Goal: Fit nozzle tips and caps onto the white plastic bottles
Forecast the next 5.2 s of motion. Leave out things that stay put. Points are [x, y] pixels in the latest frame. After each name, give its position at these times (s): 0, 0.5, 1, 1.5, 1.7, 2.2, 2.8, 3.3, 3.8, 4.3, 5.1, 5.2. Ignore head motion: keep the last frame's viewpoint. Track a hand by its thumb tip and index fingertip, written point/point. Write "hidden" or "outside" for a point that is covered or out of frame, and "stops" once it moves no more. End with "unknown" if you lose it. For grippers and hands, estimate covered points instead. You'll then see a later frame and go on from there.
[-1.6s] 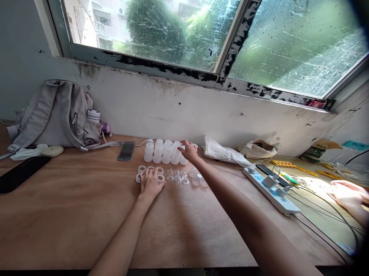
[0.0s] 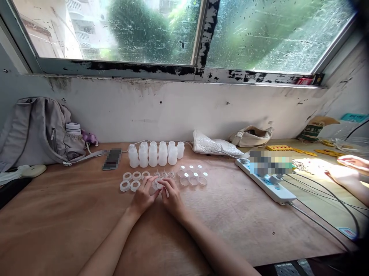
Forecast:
left hand: [158, 188]/[159, 178] [158, 189]/[159, 179] [159, 191]/[161, 182] [161, 191]/[162, 180] [156, 184]/[159, 181] [157, 188]/[159, 182] [157, 189]/[157, 182] [158, 189]/[158, 183] [159, 184]/[160, 185] [158, 185]/[159, 189] [159, 185]/[160, 186] [160, 186]/[160, 186]
right hand: [165, 190]/[157, 182] [162, 189]/[157, 183] [162, 186]/[160, 179] [163, 185]/[163, 182] [162, 186]/[161, 182] [162, 187]/[160, 183] [162, 189]/[160, 183] [162, 188]/[162, 184] stops

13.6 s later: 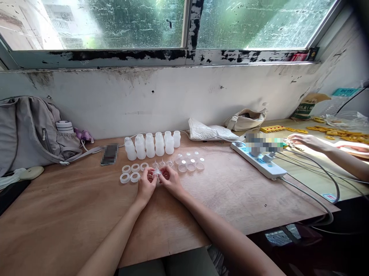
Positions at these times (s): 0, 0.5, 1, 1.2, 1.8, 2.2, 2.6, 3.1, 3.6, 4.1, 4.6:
white plastic bottle: [170, 146] [170, 146] [170, 146] [170, 146] [169, 147] [171, 159] [162, 173] [156, 174] [157, 179] stops
white screw collar ring: [157, 174] [154, 174] [154, 174] [155, 174] [145, 170] [146, 169] [148, 168] [145, 170] [147, 168] [147, 168] [147, 172]
clear nozzle tip: [157, 172] [157, 173] [159, 174] [160, 173] [148, 167] [148, 165] [147, 166] [145, 165] [143, 164] [143, 164] [143, 168]
left hand: [157, 175]/[155, 171] [152, 171]/[155, 167] [158, 174]/[157, 169] [157, 175]/[157, 169] [147, 169]/[144, 165] [148, 169]/[147, 164] [147, 168]/[151, 164] [146, 168]/[148, 163] [146, 168]/[149, 161] [142, 166]/[149, 161] [144, 170]/[148, 162]
right hand: [160, 174]/[160, 173] [161, 172]/[161, 171] [162, 171]/[164, 177] [167, 167]/[167, 174] [171, 145]/[170, 143] [173, 154]/[178, 145] [159, 177]/[163, 161] [157, 181]/[156, 165] [155, 181]/[154, 177] [158, 174]/[155, 181] [157, 177]/[155, 183]

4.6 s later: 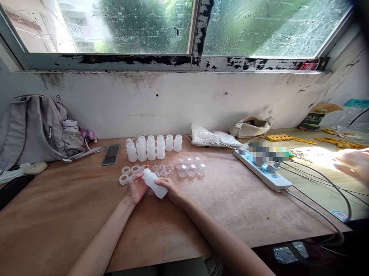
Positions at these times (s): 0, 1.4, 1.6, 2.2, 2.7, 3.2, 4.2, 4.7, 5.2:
white plastic bottle: [156, 185] [153, 192] [155, 194] [152, 188] [153, 181] [149, 181] [156, 181] [157, 181] [159, 183]
white screw collar ring: [146, 174] [145, 181] [144, 183] [145, 177] [145, 173] [140, 171] [164, 175] [166, 176] [168, 178]
clear nozzle tip: [142, 170] hidden hidden hidden [142, 169] [137, 166] [169, 172] [171, 173] hidden
clear plastic cap: [182, 172] [182, 172] [182, 172] [182, 172] [182, 172] [182, 170] [174, 169] [172, 173] [174, 175]
left hand: [143, 172]/[147, 165] [148, 179]/[147, 177] [148, 182]/[146, 178] [148, 178]/[147, 177] [154, 177]/[154, 170] [150, 175]/[147, 171] [161, 186]/[159, 172] [162, 187]/[160, 176] [162, 190]/[161, 176]
right hand: [155, 180]/[153, 186] [150, 197]/[151, 189] [153, 197]/[151, 199] [151, 198]/[148, 184] [152, 192]/[152, 179] [179, 167]/[178, 162] [178, 162]/[177, 162] [172, 167]/[172, 167] [171, 169]/[174, 172]

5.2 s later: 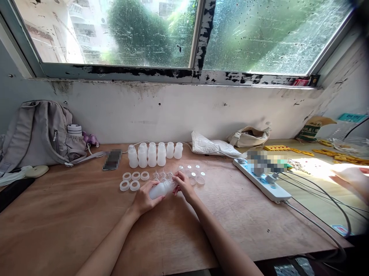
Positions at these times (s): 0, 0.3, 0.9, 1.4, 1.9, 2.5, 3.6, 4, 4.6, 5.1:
white plastic bottle: [159, 190] [160, 194] [157, 198] [157, 201] [157, 191] [176, 154] [170, 157] stops
white screw collar ring: [168, 186] [170, 191] [168, 195] [169, 198] [166, 185] [180, 147] [171, 149] stops
clear plastic cap: [175, 183] [178, 189] [175, 194] [174, 197] [172, 182] [182, 143] [171, 145] stops
white screw collar ring: [135, 186] [135, 186] [135, 186] [135, 186] [135, 186] hidden [143, 182] [154, 182] [158, 186] [163, 189]
clear nozzle tip: [164, 181] [164, 181] [164, 181] [164, 181] [164, 181] [164, 181] [163, 181] [165, 180] [163, 186] [163, 189]
left hand: [163, 198]/[161, 184] [163, 203]/[165, 187] [161, 204]/[164, 190] [161, 207]/[162, 192] [159, 196]/[159, 183] [145, 183]/[144, 173] [148, 183]/[148, 174] [156, 185]/[157, 177] [161, 191]/[158, 182] [162, 193]/[162, 185]
right hand: [172, 176]/[175, 180] [174, 175]/[171, 184] [168, 183]/[166, 190] [166, 185]/[167, 192] [171, 176]/[170, 182] [179, 147]/[183, 142] [166, 179]/[166, 175] [166, 182]/[166, 178] [166, 190]/[161, 184] [164, 186]/[162, 184]

